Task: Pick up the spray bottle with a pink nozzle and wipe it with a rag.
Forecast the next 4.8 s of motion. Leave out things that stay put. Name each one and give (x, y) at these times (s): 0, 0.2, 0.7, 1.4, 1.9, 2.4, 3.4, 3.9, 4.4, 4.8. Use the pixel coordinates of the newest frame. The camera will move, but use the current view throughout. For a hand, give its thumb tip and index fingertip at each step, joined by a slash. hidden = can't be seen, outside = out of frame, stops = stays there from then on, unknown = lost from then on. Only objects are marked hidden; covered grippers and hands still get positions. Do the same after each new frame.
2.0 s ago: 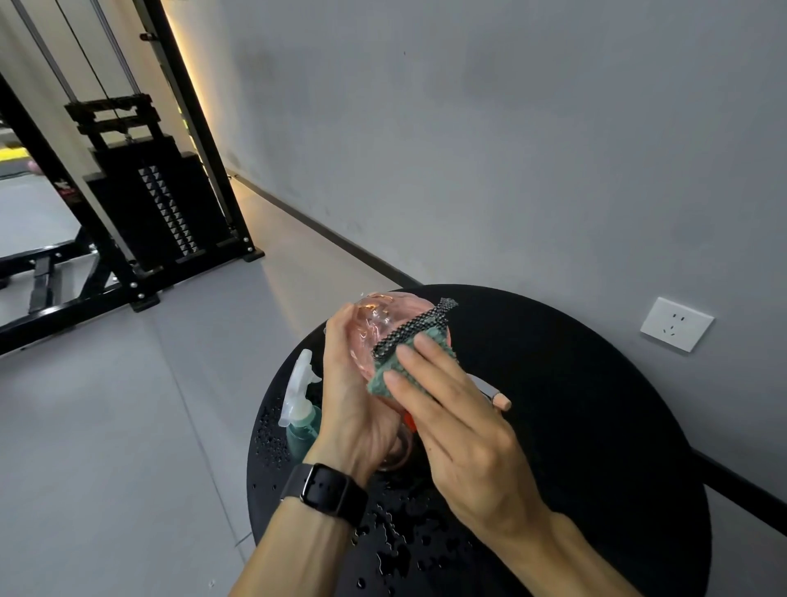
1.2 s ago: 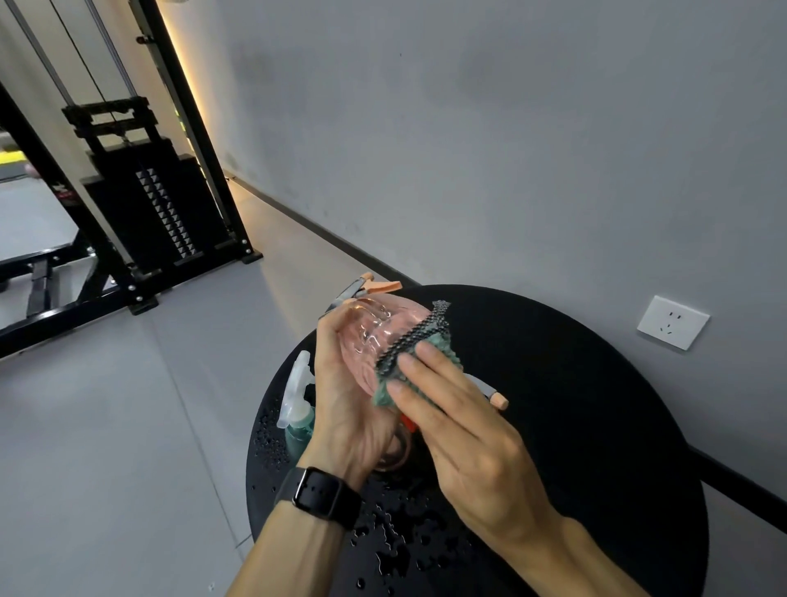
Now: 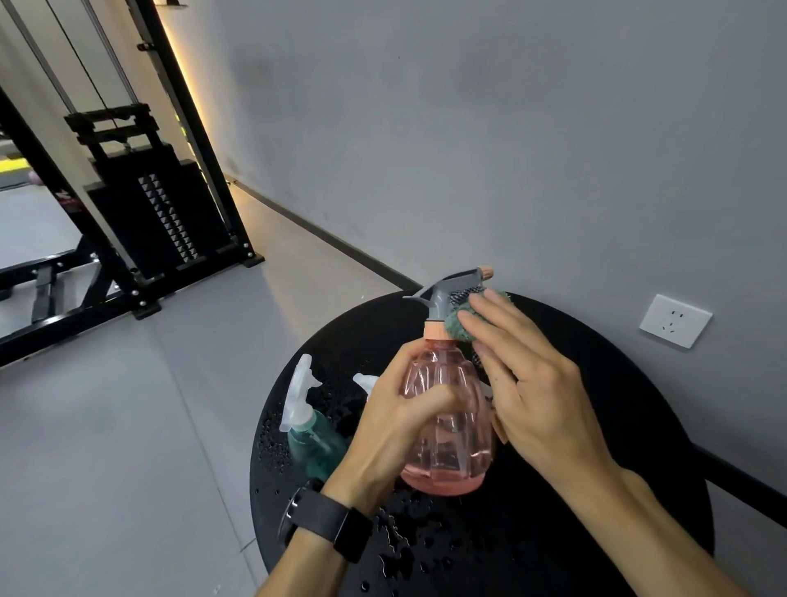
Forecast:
ribbed pink spray bottle with gray and peach nozzle: (445, 412) (445, 408) (456, 419) (454, 408) (457, 425) (454, 414) (472, 424) (482, 425) (485, 410) (469, 409)
green rag with mesh edge: (467, 315) (492, 308) (480, 297) (545, 303) (438, 332) (489, 304) (529, 293) (552, 293) (539, 291) (516, 335)
left hand: (468, 404)/(465, 348) (472, 380)/(463, 349) (471, 377)/(470, 362) (482, 349)/(476, 353) (470, 392)/(468, 399) (495, 383)/(492, 356) (495, 379)/(492, 378) (505, 354)/(468, 348) (485, 331)/(497, 336) (472, 336)/(464, 325)
right hand: (479, 348)/(465, 308) (509, 340)/(499, 301) (486, 346)/(476, 307) (560, 333)/(554, 297) (473, 363)/(434, 332) (524, 321)/(489, 297) (558, 305)/(528, 276) (561, 298)/(540, 262) (549, 295)/(526, 256) (515, 339)/(488, 296)

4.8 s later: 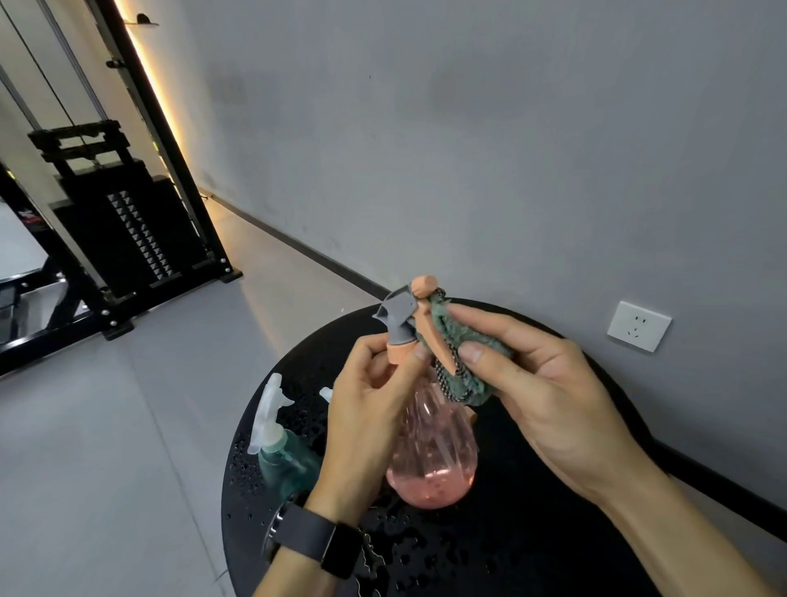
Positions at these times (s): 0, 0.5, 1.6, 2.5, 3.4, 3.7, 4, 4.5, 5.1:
ribbed pink spray bottle with gray and peach nozzle: (429, 425) (444, 443) (430, 445) (423, 426) (429, 453) (445, 445) (455, 451) (499, 447) (572, 443)
green rag with mesh edge: (467, 351) (500, 296) (435, 329) (465, 388) (393, 377) (480, 300) (433, 331) (531, 323) (605, 332)
left hand: (430, 352)/(425, 341) (429, 347)/(450, 357) (411, 349)/(447, 351) (403, 336)/(425, 337) (431, 367)/(437, 385) (438, 350)/(459, 356) (447, 355)/(475, 348) (510, 354)/(520, 366) (596, 380)/(590, 379)
right hand: (468, 355)/(440, 314) (496, 310)/(485, 259) (461, 350)/(437, 308) (474, 390)/(438, 374) (423, 403)/(382, 380) (491, 322)/(476, 275) (452, 358)/(433, 313) (544, 332)/(525, 296) (619, 339)/(604, 305)

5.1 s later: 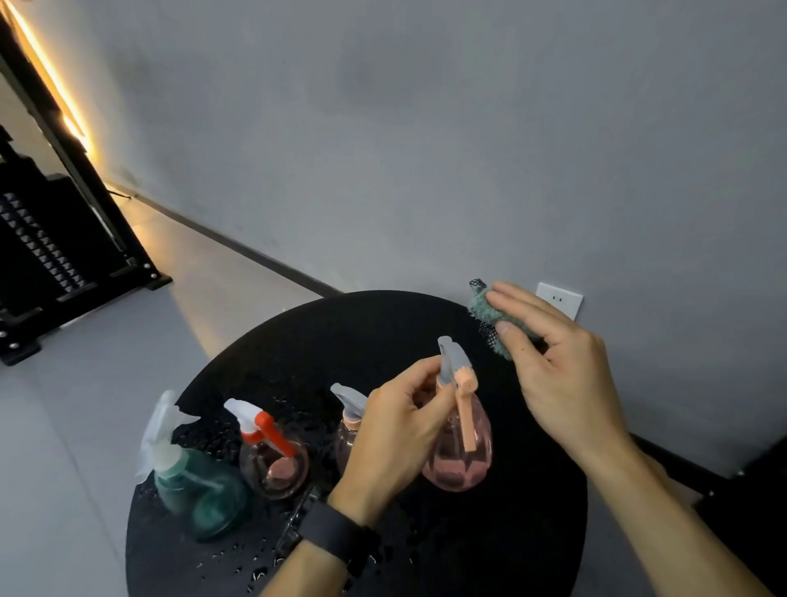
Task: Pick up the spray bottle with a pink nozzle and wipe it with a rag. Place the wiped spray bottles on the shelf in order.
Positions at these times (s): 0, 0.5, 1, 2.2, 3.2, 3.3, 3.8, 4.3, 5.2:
ribbed pink spray bottle with gray and peach nozzle: (457, 433) (472, 426) (465, 424) (443, 439) stops
green rag with mesh edge: (492, 318) (521, 338) (531, 348) (480, 350) (307, 465) (296, 492) outside outside outside
left hand: (475, 368)/(478, 366) (469, 389)/(477, 381) (459, 385)/(460, 380) (462, 352)/(463, 336) (327, 403)/(335, 394) (327, 439)/(322, 405) outside/(295, 596) outside (333, 576)/(337, 554)
right hand: (505, 324)/(489, 291) (526, 347)/(506, 316) (533, 359)/(513, 329) (476, 363)/(466, 327) (362, 427)/(371, 410) (355, 440)/(364, 428) (340, 582)/(320, 556) outside (367, 568)/(358, 555)

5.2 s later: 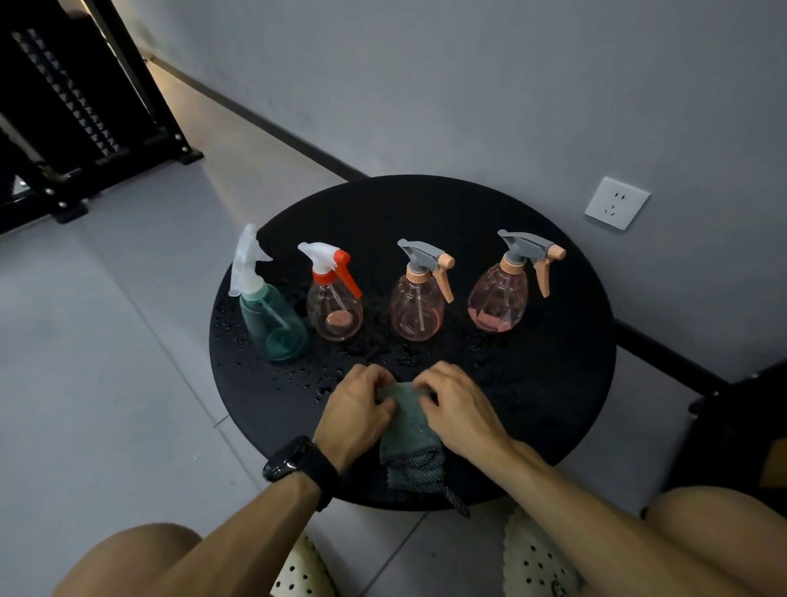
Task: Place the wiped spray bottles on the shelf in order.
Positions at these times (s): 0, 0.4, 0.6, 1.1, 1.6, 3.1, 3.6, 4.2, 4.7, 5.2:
ribbed pink spray bottle with gray and peach nozzle: (500, 292) (500, 292) (500, 292) (503, 292) (513, 286) (752, 347) outside hidden outside outside
left hand: (390, 395)/(392, 381) (402, 424)/(408, 407) (404, 427)/(410, 408) (426, 395)/(434, 371) (445, 373)/(454, 352) (649, 293)/(655, 251) outside outside outside outside
right hand: (420, 392)/(412, 383) (417, 425)/(408, 413) (415, 425)/(406, 413) (493, 300)/(509, 280) (507, 260)/(533, 249) (775, 254)/(769, 254) outside unknown

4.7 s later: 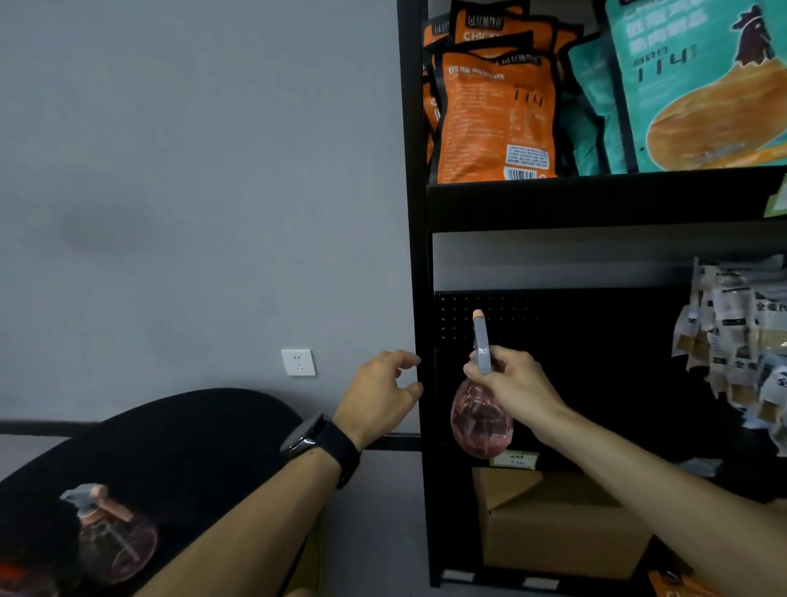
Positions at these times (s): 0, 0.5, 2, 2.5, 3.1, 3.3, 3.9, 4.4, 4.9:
ribbed pink spray bottle with gray and peach nozzle: (481, 406) (460, 391) (463, 398) stops
smooth pink spray bottle with gray and peach nozzle: (113, 540) (113, 540) (113, 540) (113, 540) (113, 540) (113, 540) (98, 543) (99, 543) (94, 516)
left hand: (421, 379)/(420, 356) (413, 386)/(411, 369) (372, 358)/(370, 339) (219, 396)/(221, 370) (9, 526)/(8, 510) outside (34, 572)/(38, 555) (37, 572)/(40, 560) (25, 536)/(27, 520)
right hand: (464, 363)/(465, 361) (448, 352)/(448, 349) (425, 353)/(428, 321) (267, 380)/(273, 349) (89, 499)/(104, 466) (69, 522)/(87, 489) (70, 527)/(94, 493) (68, 519)/(75, 514) (65, 480)/(83, 482)

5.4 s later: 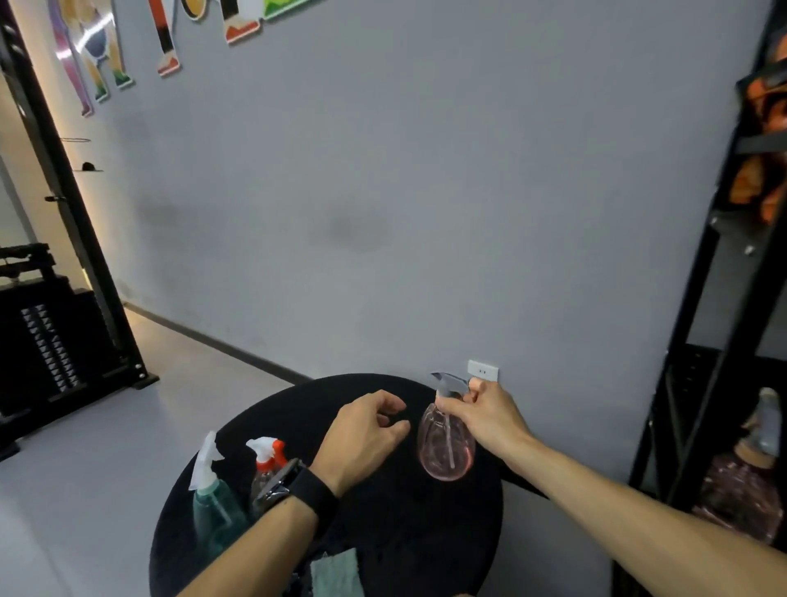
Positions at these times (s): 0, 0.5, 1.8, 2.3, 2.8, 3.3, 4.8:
smooth pink spray bottle with gray and peach nozzle: (445, 437) (577, 453) outside outside outside outside hidden
left hand: (409, 418)/(406, 402) (527, 419)/(523, 399) outside outside outside outside (256, 444)/(257, 427)
right hand: (435, 396)/(460, 407) (561, 407)/(607, 416) outside outside outside outside (314, 437)/(327, 411)

